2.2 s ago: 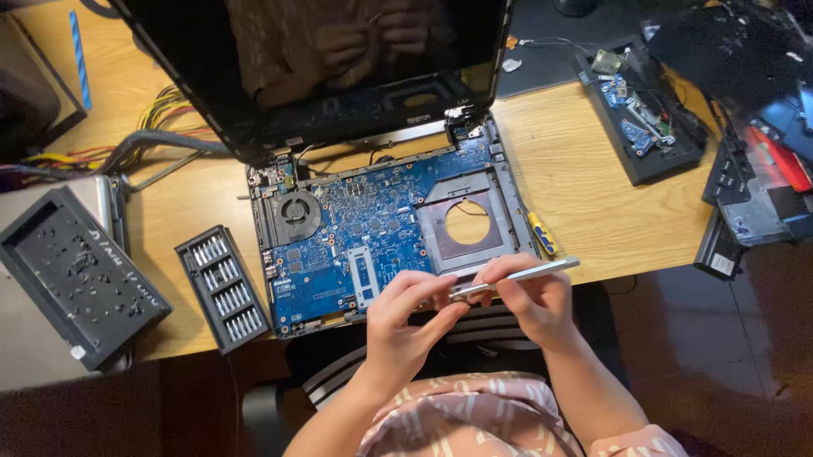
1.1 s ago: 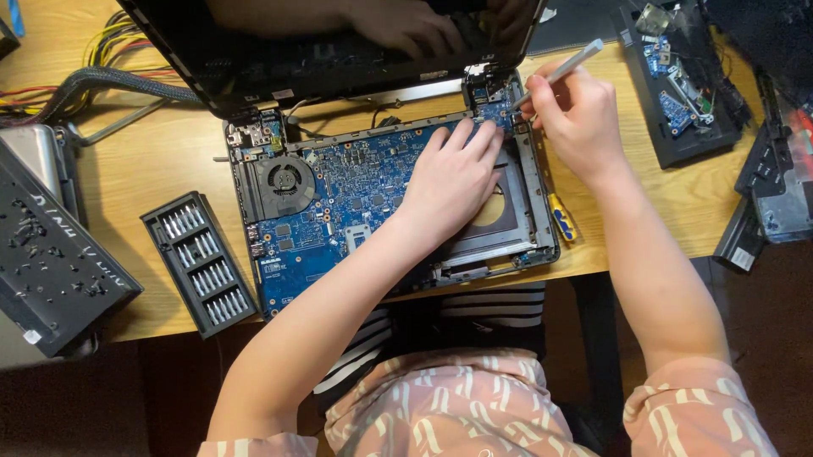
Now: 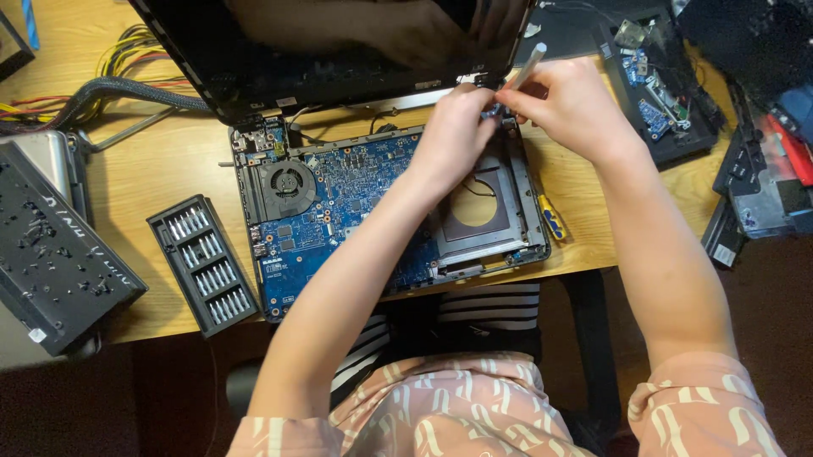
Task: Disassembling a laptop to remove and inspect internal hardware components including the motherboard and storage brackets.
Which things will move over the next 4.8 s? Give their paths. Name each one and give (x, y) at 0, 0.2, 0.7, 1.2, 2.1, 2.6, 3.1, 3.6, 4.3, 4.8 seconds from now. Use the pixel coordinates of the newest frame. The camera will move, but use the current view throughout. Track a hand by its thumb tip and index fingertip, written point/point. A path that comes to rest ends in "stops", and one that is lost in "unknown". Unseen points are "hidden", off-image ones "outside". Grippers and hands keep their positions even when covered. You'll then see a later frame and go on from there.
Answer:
silver precision screwdriver: (520, 79) (523, 83) (527, 94) (524, 83) (528, 89) (523, 83) (514, 97) (533, 90) (559, 81) (577, 101)
left hand: (495, 117)/(497, 99) (504, 118)/(503, 107) (486, 129)/(485, 120) (468, 174)/(466, 153) (466, 180)/(465, 153) (466, 178)/(464, 151) (478, 169)/(483, 128) (477, 165)/(484, 124) (486, 132)/(488, 113) (482, 126)/(482, 127)
right hand: (504, 96)/(504, 86) (508, 102)/(510, 89) (526, 107)/(519, 98) (511, 106)/(514, 76) (525, 99)/(523, 85) (516, 105)/(518, 80) (513, 100)/(535, 89) (523, 96)/(529, 89) (544, 90)/(551, 80) (566, 108)/(566, 96)

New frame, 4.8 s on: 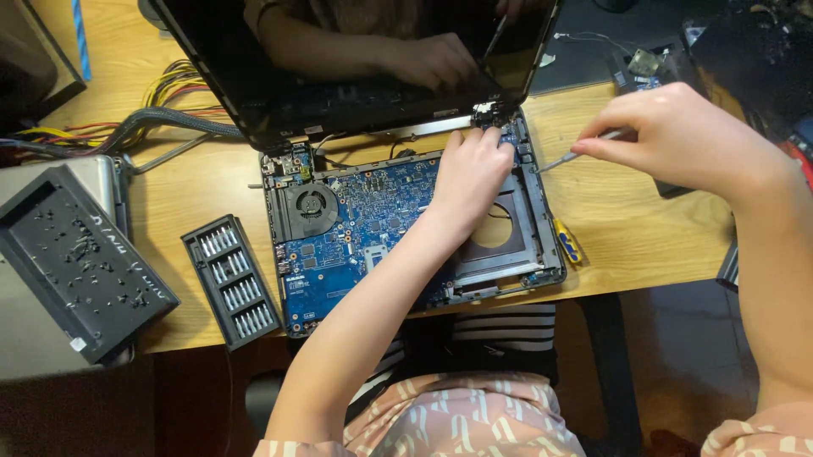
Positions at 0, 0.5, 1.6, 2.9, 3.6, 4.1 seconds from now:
silver precision screwdriver: (592, 145) (580, 232) (557, 271) (561, 137) (550, 140) (546, 139)
left hand: (497, 162)/(496, 163) (478, 232)/(482, 220) (484, 281)/(483, 265) (485, 195)/(490, 162) stops
right hand: (581, 152)/(581, 139) (581, 240)/(581, 218) (561, 278)/(565, 262) (552, 148)/(551, 134) (543, 150)/(543, 135) (539, 151)/(536, 137)

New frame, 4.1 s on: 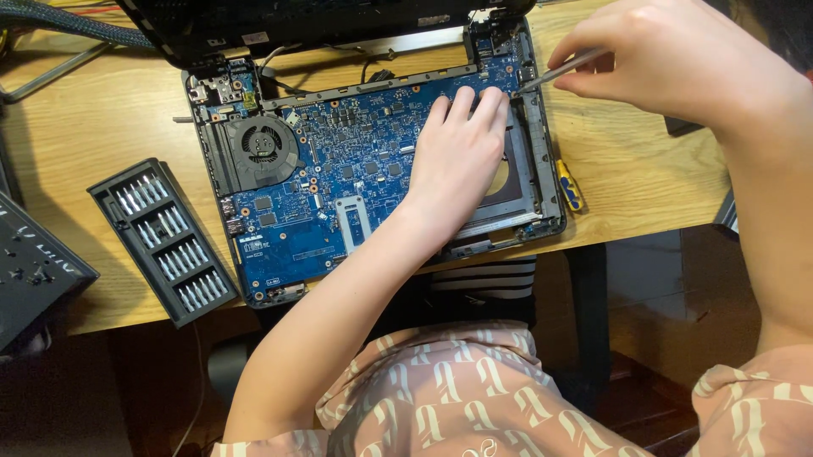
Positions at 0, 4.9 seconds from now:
left hand: (481, 140)/(492, 95) outside

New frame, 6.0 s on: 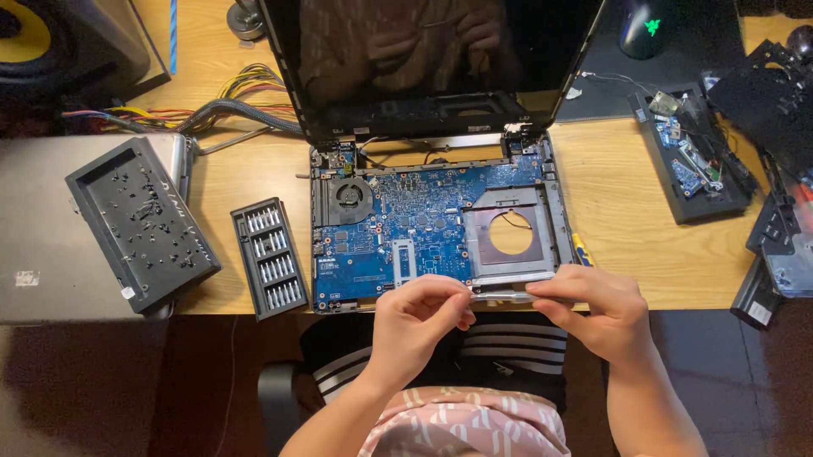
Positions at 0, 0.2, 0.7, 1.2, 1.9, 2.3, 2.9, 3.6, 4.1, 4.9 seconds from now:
silver precision screwdriver: (533, 296) (529, 298) (525, 295) (528, 286) (581, 248) (616, 158) (583, 148) (579, 148) (565, 142) (557, 139)
left hand: (461, 300)/(467, 297) (457, 299)/(461, 296) (455, 290)/(458, 286) (458, 282)/(465, 275) (478, 268)/(483, 257) (531, 219)/(527, 179) (525, 204)/(526, 174) (520, 198)/(526, 172) (517, 198)/(525, 174) (524, 199)/(528, 172)
right hand: (536, 301)/(537, 284) (530, 305)/(531, 288) (522, 301)/(527, 285) (528, 289)/(534, 279) (584, 246)/(594, 238) (609, 159)/(615, 147) (577, 154)/(580, 145) (572, 152)/(579, 144) (559, 150)/(562, 140) (548, 144)/(571, 134)

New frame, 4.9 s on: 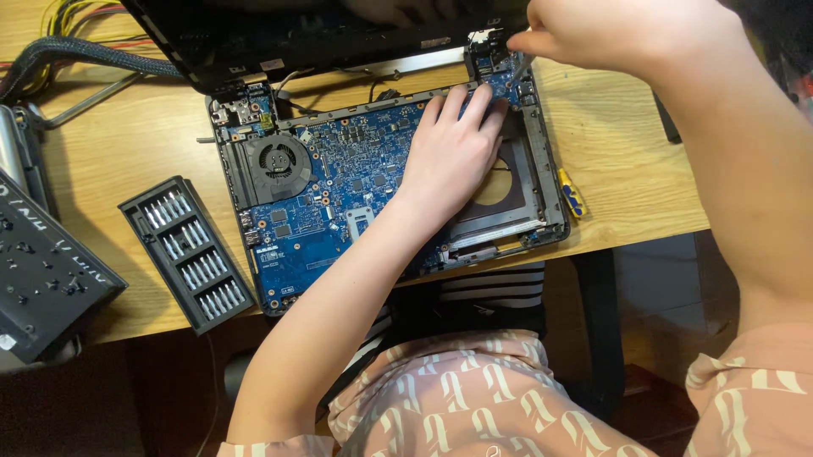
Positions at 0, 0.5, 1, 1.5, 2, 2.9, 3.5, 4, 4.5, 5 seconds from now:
silver precision screwdriver: (531, 51) (534, 52) (533, 52) (527, 54) (535, 42) (543, 100) (550, 118) (555, 132) (510, 211) (497, 212)
left hand: (495, 138)/(498, 102) (484, 139)/(496, 102) (484, 137)/(494, 99) (485, 138)/(491, 102) (485, 139)/(494, 98) (85, 267)/(23, 254) outside outside outside (122, 306)/(113, 309)
right hand: (520, 58)/(546, 41) (526, 66)/(533, 37) (516, 74)/(525, 33) (523, 63)/(534, 45) (521, 62)/(546, 47) (577, 123)/(562, 141) (574, 123)/(560, 120) (577, 138)/(557, 152) (525, 200)/(511, 215) (511, 213)/(503, 206)

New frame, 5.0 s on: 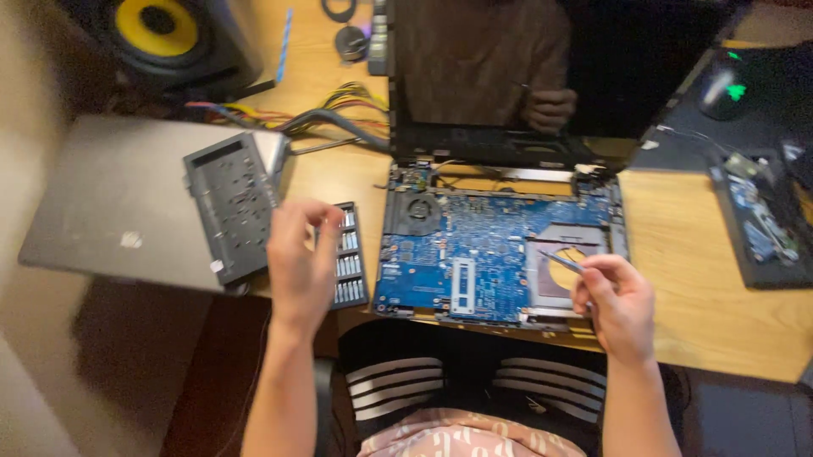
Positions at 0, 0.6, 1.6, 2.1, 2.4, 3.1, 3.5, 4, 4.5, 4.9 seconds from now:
silver precision screwdriver: (578, 269) (583, 304) (592, 305) (586, 310) (584, 299) (581, 318) (583, 316) (585, 315) (589, 310) (660, 284)
left hand: (340, 214)/(335, 215) (530, 279)/(531, 277) (532, 283)/(534, 281) (522, 286)/(525, 285) (522, 284)/(523, 281) (520, 304)/(522, 299) (523, 306)/(525, 300) (529, 308)/(533, 299) (543, 316)/(548, 293) (558, 289)/(564, 264)
right hand: (590, 271)/(584, 267) (591, 315)/(584, 298) (597, 316)/(602, 302) (595, 319)/(594, 306) (586, 308)/(585, 294) (584, 323)/(582, 310) (577, 329)/(576, 307) (580, 324)/(576, 307) (589, 323)/(588, 306) (667, 293)/(669, 275)

